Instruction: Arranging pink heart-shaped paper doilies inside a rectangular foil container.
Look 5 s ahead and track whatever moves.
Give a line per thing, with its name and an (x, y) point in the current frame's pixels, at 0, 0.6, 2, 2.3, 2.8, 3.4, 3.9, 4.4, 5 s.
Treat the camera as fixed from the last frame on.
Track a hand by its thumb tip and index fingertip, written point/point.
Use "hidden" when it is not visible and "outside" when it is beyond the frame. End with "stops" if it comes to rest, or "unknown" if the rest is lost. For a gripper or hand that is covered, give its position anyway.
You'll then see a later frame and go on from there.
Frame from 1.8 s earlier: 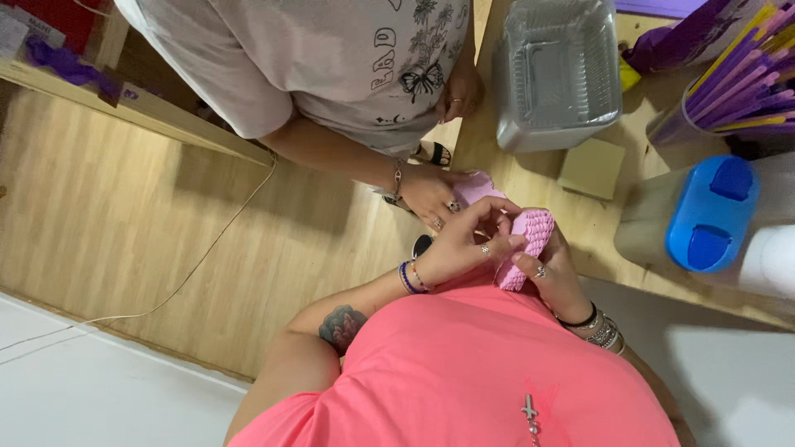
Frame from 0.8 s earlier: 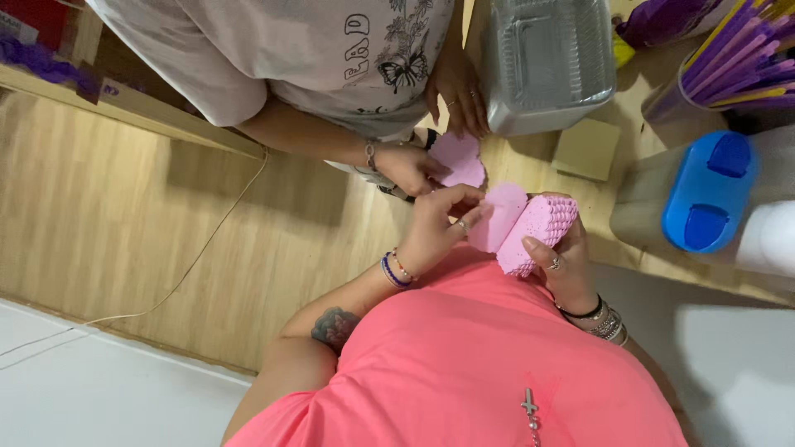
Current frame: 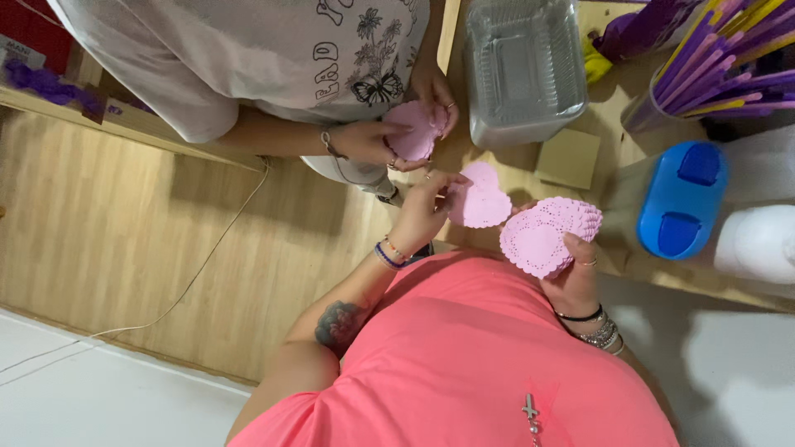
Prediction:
stack of pink heart doilies: (548, 235) (541, 254) (531, 238) (523, 256) (508, 266) (503, 270) (505, 275) (518, 283) (515, 284)
left hand: (454, 201)/(464, 185) (544, 318)/(536, 221) (462, 197)/(450, 191) (488, 228)/(491, 210) (510, 278)/(508, 232) (495, 276)/(494, 233) (493, 279)/(490, 243) (510, 291)/(512, 255) (510, 292)/(508, 251)
right hand: (554, 237)/(553, 199) (548, 259)/(534, 226) (541, 233)/(521, 225) (515, 258)/(520, 235) (493, 292)/(508, 239) (490, 293)/(500, 243) (493, 293)/(501, 246) (494, 301)/(498, 242) (493, 308)/(495, 248)

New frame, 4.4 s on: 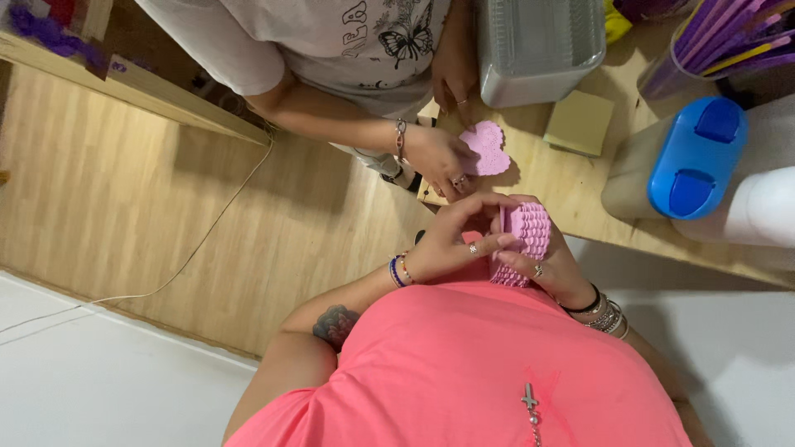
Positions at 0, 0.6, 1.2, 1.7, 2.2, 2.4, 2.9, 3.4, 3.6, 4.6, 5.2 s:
stack of pink heart doilies: (522, 241) (519, 242) (515, 237) (504, 238) (506, 235) (506, 234) (510, 237) (512, 235) (507, 234) (464, 222) (461, 228)
left hand: (514, 246)/(518, 209) (514, 247)/(514, 205) (502, 235)/(504, 206) (492, 231)/(484, 209) (487, 224)/(487, 207) (481, 217)/(484, 209) (489, 228)/(491, 222) (490, 246)/(497, 226) (482, 247)/(493, 230) (431, 233)/(449, 226) (447, 236)/(450, 222)
right hand: (496, 260)/(504, 202) (495, 266)/(500, 208) (489, 260)/(495, 203) (484, 259)/(488, 205) (479, 253)/(489, 199) (486, 253)/(490, 200) (490, 256)/(493, 204) (486, 261)/(491, 208) (482, 262)/(485, 204) (454, 243)/(452, 197) (453, 247)/(450, 193)

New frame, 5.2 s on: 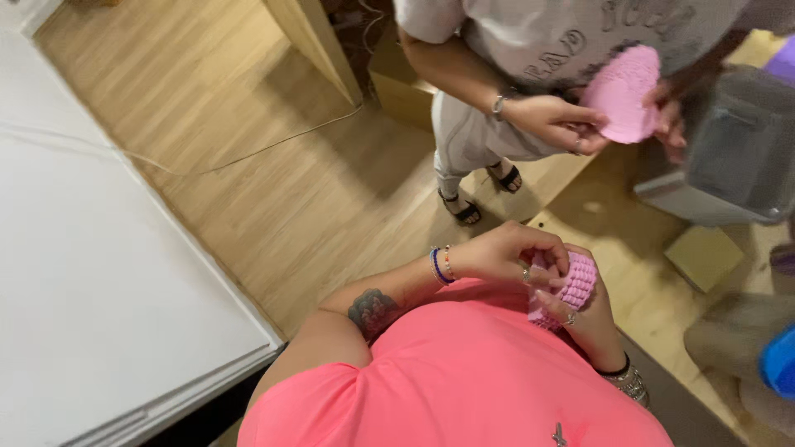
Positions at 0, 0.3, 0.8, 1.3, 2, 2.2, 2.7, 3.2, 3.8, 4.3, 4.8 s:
stack of pink heart doilies: (566, 287) (585, 299) (605, 315) (618, 320) (624, 317) (618, 315) (621, 316) (620, 317) (610, 315) (584, 307) (556, 302)
pink heart paper doily: hidden hidden hidden hidden hidden hidden hidden hidden hidden (592, 288) (552, 275)
left hand: (561, 288)/(567, 278) (579, 302)/(589, 286) (593, 323)/(610, 306) (608, 323)/(621, 312) (627, 318)/(648, 285) (610, 312)/(621, 281) (616, 307)/(622, 286) (617, 305)/(618, 289) (595, 299)/(586, 298) (574, 288)/(570, 287) (535, 286)/(543, 271)
right hand: (541, 298)/(561, 250) (557, 307)/(581, 268) (570, 321)/(601, 280) (584, 323)/(617, 281) (590, 316)/(615, 279) (588, 316)/(611, 280) (587, 315)/(610, 280) (590, 316)/(614, 274) (588, 315)/(612, 274) (553, 303)/(576, 275) (527, 280)/(549, 267)

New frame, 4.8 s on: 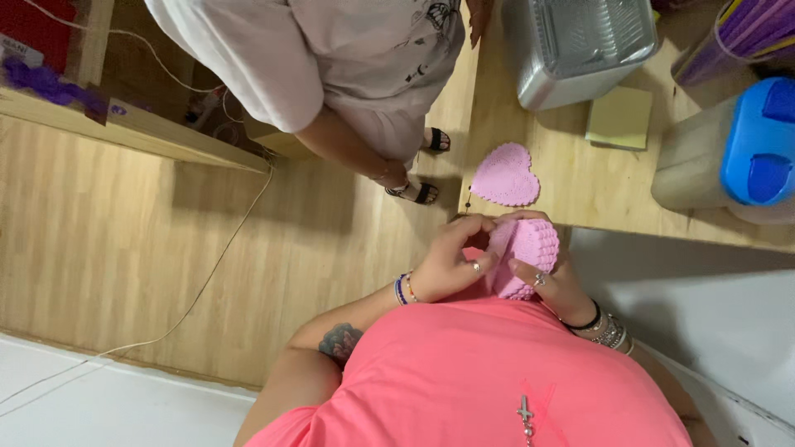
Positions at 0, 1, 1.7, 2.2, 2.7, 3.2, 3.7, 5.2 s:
stack of pink heart doilies: (527, 257) (634, 168) (592, 180) (581, 187) (592, 191) (593, 184) (607, 171) (595, 192)
pink heart paper doily: (499, 252) (518, 168) (535, 174) (557, 139) (557, 139) (557, 139) hidden hidden
pink heart paper doily: hidden hidden hidden hidden hidden (541, 192) (504, 178) (516, 158)
left hand: (500, 256)/(497, 237) (502, 169)/(487, 149) (522, 158)/(512, 144) (593, 196)/(579, 150) (585, 194)/(579, 160) (542, 196)/(519, 163) (497, 168)/(497, 152) (526, 206)/(532, 163)
right hand: (489, 257)/(500, 228) (616, 150)/(623, 135) (567, 182)/(563, 160) (557, 230)/(553, 157) (561, 232)/(558, 165) (573, 205)/(573, 161) (594, 177)/(586, 151) (570, 223)/(572, 164)

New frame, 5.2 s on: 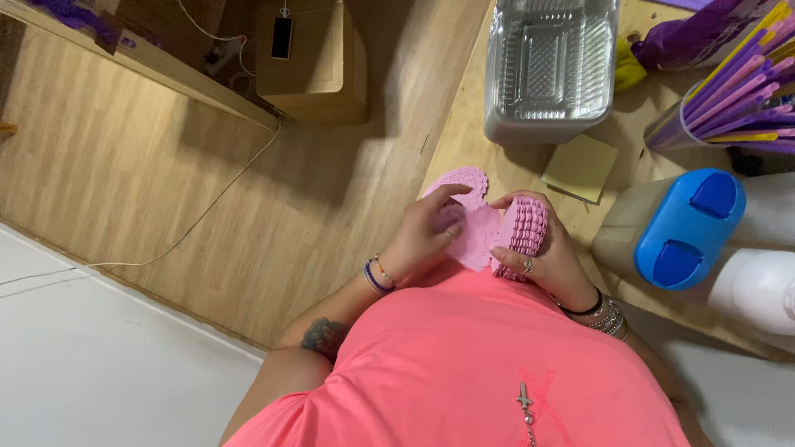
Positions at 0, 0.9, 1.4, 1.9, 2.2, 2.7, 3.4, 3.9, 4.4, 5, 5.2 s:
pink heart paper doily: (475, 236) (463, 198) (455, 188) stops
left hand: (459, 232)/(473, 192) (472, 188)/(493, 163) (519, 263)/(528, 214) (513, 264)/(517, 214) (515, 265)/(519, 213) (504, 256)/(512, 211) (505, 257)/(498, 238) (503, 243)/(497, 233) (501, 234)/(501, 235) (498, 224)/(495, 242) (498, 224)/(496, 241)
right hand: (489, 258)/(509, 203) (497, 256)/(521, 203) (489, 274)/(516, 203) (488, 273)/(516, 202) (487, 274)/(513, 203) (493, 270)/(515, 206) (502, 265)/(508, 204) (502, 250)/(513, 204) (495, 253)/(512, 200) stops

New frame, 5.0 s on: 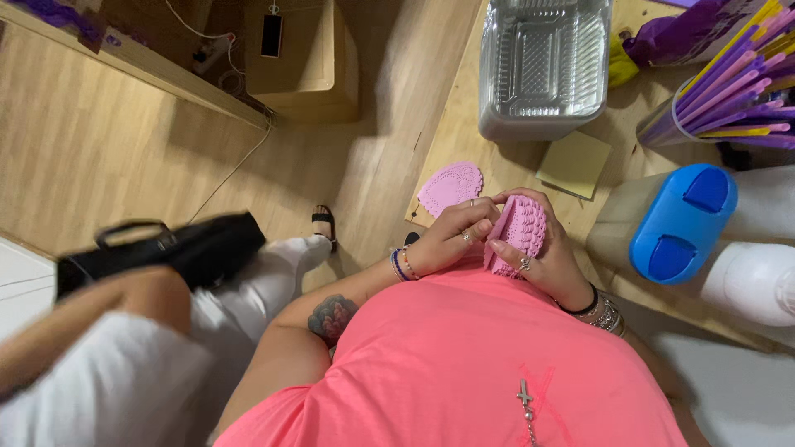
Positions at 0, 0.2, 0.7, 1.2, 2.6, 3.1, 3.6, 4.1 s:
stack of pink heart doilies: (519, 233) (518, 234) (517, 236) (521, 242) (463, 278) (432, 283) (469, 273) (502, 269)
pink heart paper doily: hidden hidden hidden (493, 235) (441, 275) (413, 277) (418, 250) (448, 202)
left hand: (495, 225)/(491, 243) (495, 225)/(493, 241) (501, 240)/(498, 241) (485, 238)/(483, 238) (444, 285)/(440, 280) (415, 281)/(412, 277) (416, 240)/(420, 240) (444, 185)/(445, 179)
right hand: (492, 248)/(509, 200) (491, 248)/(508, 199) (486, 257)/(504, 202) (502, 252)/(512, 205) (435, 288)/(456, 240) (406, 289)/(422, 245) (453, 280)/(473, 261) (492, 277)/(504, 238)

